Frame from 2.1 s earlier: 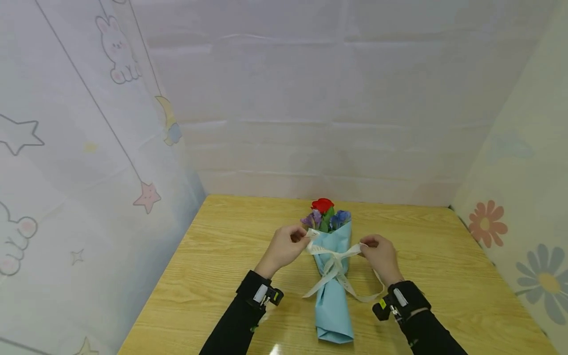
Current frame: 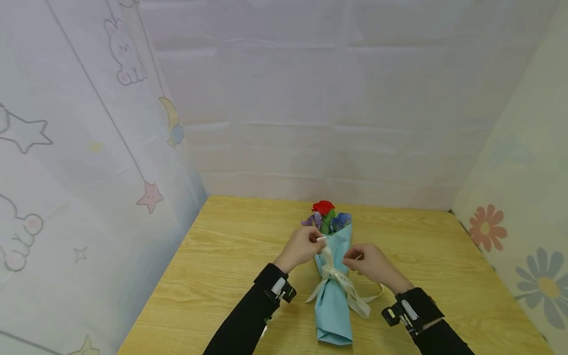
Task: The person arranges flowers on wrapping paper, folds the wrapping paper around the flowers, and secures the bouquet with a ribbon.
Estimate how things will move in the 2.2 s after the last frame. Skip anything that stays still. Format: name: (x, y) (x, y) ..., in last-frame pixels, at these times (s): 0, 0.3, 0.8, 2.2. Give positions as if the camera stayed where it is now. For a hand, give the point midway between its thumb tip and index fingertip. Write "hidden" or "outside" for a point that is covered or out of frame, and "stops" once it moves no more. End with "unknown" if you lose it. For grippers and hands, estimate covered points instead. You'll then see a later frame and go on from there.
right hand: (349, 262) (371, 299) (364, 305) unknown

